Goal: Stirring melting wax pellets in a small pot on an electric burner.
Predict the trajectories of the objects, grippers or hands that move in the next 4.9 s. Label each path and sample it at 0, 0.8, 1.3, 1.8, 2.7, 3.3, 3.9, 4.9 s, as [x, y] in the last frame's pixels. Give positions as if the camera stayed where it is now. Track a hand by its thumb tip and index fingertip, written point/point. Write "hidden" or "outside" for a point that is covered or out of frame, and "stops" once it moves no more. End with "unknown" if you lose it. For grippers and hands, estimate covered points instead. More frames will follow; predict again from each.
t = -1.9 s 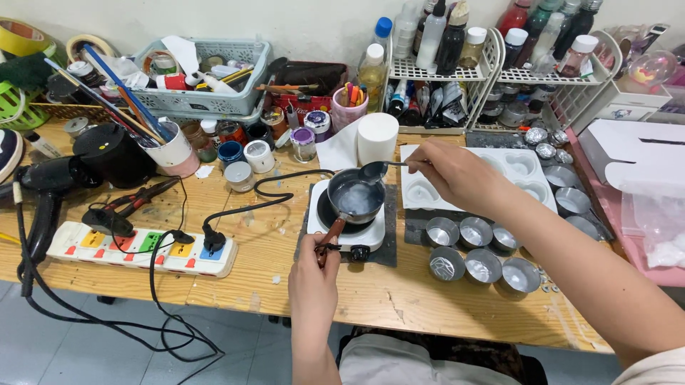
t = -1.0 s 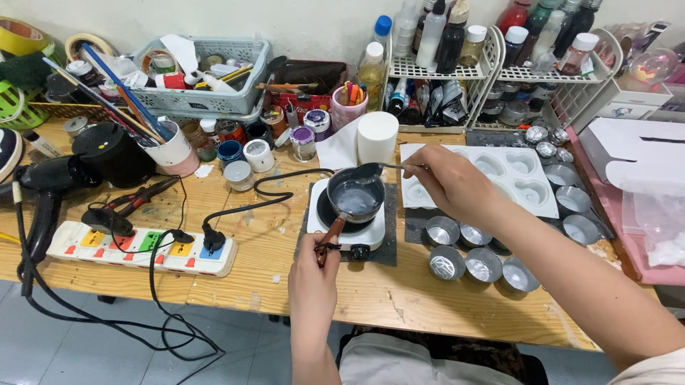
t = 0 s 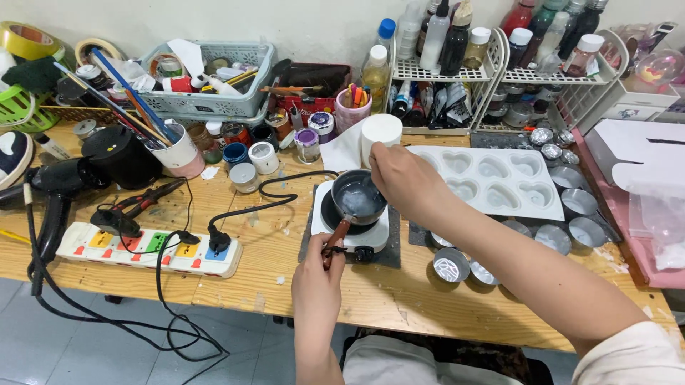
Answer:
small metal pot with wooden handle: [359, 197] [357, 197] [357, 205] [346, 204] [348, 198] [348, 194] [347, 197] [349, 207]
metal spoon: [370, 179] [348, 175] [383, 171] [371, 181] [348, 192] [370, 180] [340, 183] [401, 165]
left hand: [339, 254]/[331, 242] [340, 252]/[331, 242] [310, 241]/[306, 235] [273, 180]/[263, 180] [303, 150]/[288, 143] [299, 152]/[289, 151] [298, 154]/[286, 154] [282, 191]/[263, 187]
right hand: [373, 165]/[383, 161] [354, 166]/[353, 158] [399, 176]/[393, 167] [382, 179]/[383, 168] [357, 200]/[351, 197] [375, 168]/[378, 159] [342, 178]/[339, 173] [425, 168]/[415, 161]

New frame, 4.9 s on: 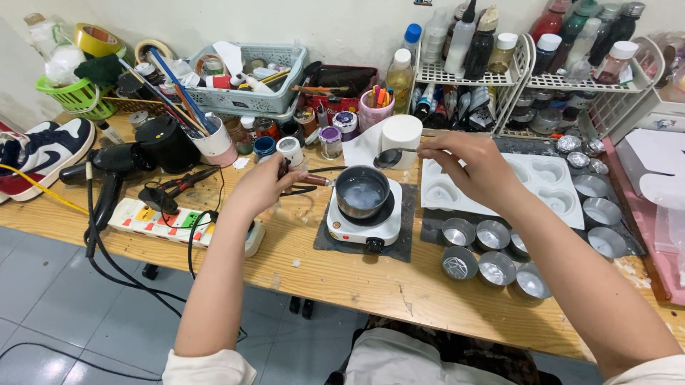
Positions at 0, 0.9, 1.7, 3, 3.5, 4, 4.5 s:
metal spoon: [409, 151] [364, 185] [382, 176] [356, 178] [385, 171] [380, 166] [360, 174]
left hand: [303, 173]/[286, 170] [332, 225]/[326, 244] [349, 236]/[350, 251] [367, 239]/[365, 250] [379, 232]/[387, 247] [392, 231]/[399, 242] [392, 232]/[399, 249]
right hand: [431, 155]/[422, 148] [386, 181]/[371, 179] [381, 161]/[389, 157] [367, 175]/[360, 171] [402, 170]/[396, 166] [382, 156]/[388, 151] [347, 149]/[356, 147]

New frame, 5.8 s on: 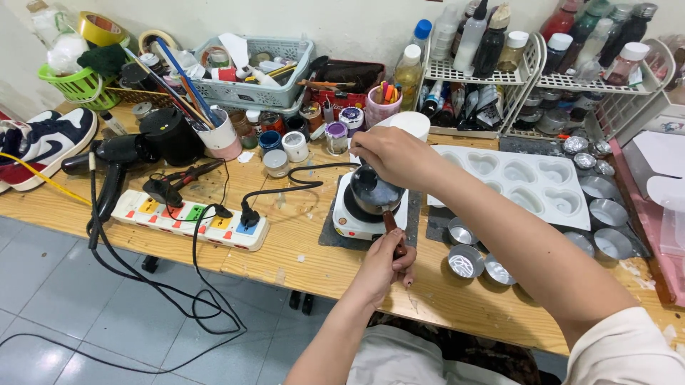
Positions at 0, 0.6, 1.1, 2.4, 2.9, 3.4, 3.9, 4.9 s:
metal spoon: [365, 168] [369, 168] [364, 183] [391, 163] [407, 173] [389, 156] [408, 165] [411, 156]
left hand: [397, 229]/[406, 245] [395, 229]/[403, 244] [396, 229]/[401, 246] [384, 226]/[394, 240] [381, 226]/[393, 240] [368, 227]/[379, 241] [368, 223]/[383, 239] [379, 226]/[393, 239]
right hand: [355, 155]/[363, 150] [363, 158]/[362, 152] [364, 175]/[362, 174] [411, 160]/[396, 159] [424, 169]/[418, 166] [414, 154]/[404, 152] [434, 160]/[427, 156] [437, 146]/[432, 147]

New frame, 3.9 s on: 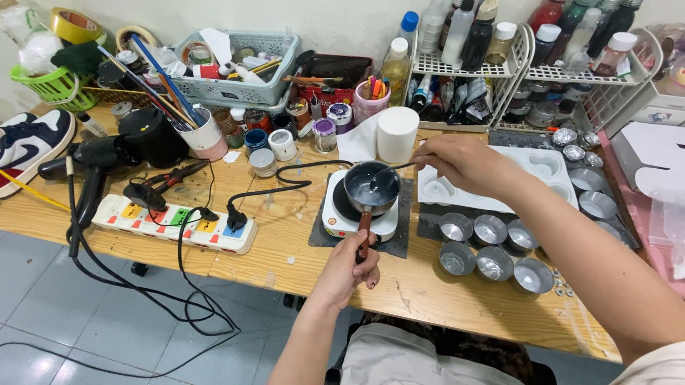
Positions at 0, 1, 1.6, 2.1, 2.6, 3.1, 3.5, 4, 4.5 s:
metal spoon: [399, 167] [402, 157] [401, 161] [398, 177] [395, 173] [400, 185] [390, 172] [402, 171] [404, 178]
left hand: [359, 228]/[375, 244] [371, 230]/[385, 243] [392, 230]/[403, 244] [415, 225]/[424, 237] [415, 223]/[428, 225] stops
right hand: [426, 162]/[418, 158] [428, 147]/[423, 148] [424, 166]/[416, 159] [416, 179]/[408, 172] [415, 178]/[407, 172] [422, 183]/[417, 178] [415, 182]/[401, 174] [429, 171]/[424, 166] [432, 174]/[429, 169]

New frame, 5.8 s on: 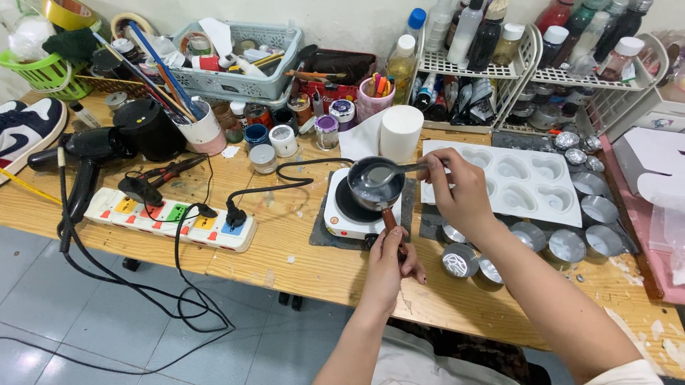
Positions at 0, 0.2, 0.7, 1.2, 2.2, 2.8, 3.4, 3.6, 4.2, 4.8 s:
small metal pot with wooden handle: [376, 184] [376, 184] [376, 185] [375, 185] [399, 188] [388, 193] [385, 193] stops
metal spoon: [405, 169] [408, 179] [409, 174] [408, 173] [438, 175] [435, 172] [434, 174] [425, 184] [416, 190] [414, 194]
left hand: [396, 228]/[409, 237] [394, 227]/[407, 238] [389, 229]/[403, 242] [388, 231]/[404, 241] [368, 234]/[387, 249] [349, 236]/[362, 254] [350, 243]/[360, 259] [354, 245]/[364, 258] stops
right hand: [430, 160]/[426, 160] [425, 165]/[421, 169] [437, 156]/[429, 164] [424, 171]/[423, 167] [455, 181]/[450, 177] [452, 186]/[451, 178] [453, 179]/[451, 178] [440, 183]/[438, 180] [430, 194]/[428, 190] [423, 197]/[426, 194]

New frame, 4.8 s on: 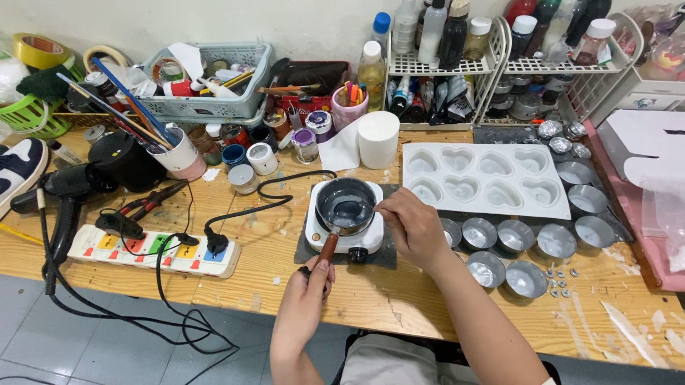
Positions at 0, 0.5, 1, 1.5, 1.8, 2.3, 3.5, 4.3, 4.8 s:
metal spoon: [370, 209] [375, 204] [376, 187] [378, 205] [383, 192] [372, 206] [375, 205] [357, 186] [350, 189]
right hand: [381, 211]/[381, 208] [389, 193]/[386, 196] [397, 197]/[393, 195] [393, 192]/[387, 199] [414, 180]/[404, 185] [388, 204]/[387, 205] [389, 203]/[389, 203] [356, 164]/[372, 169] [339, 143]/[353, 147]

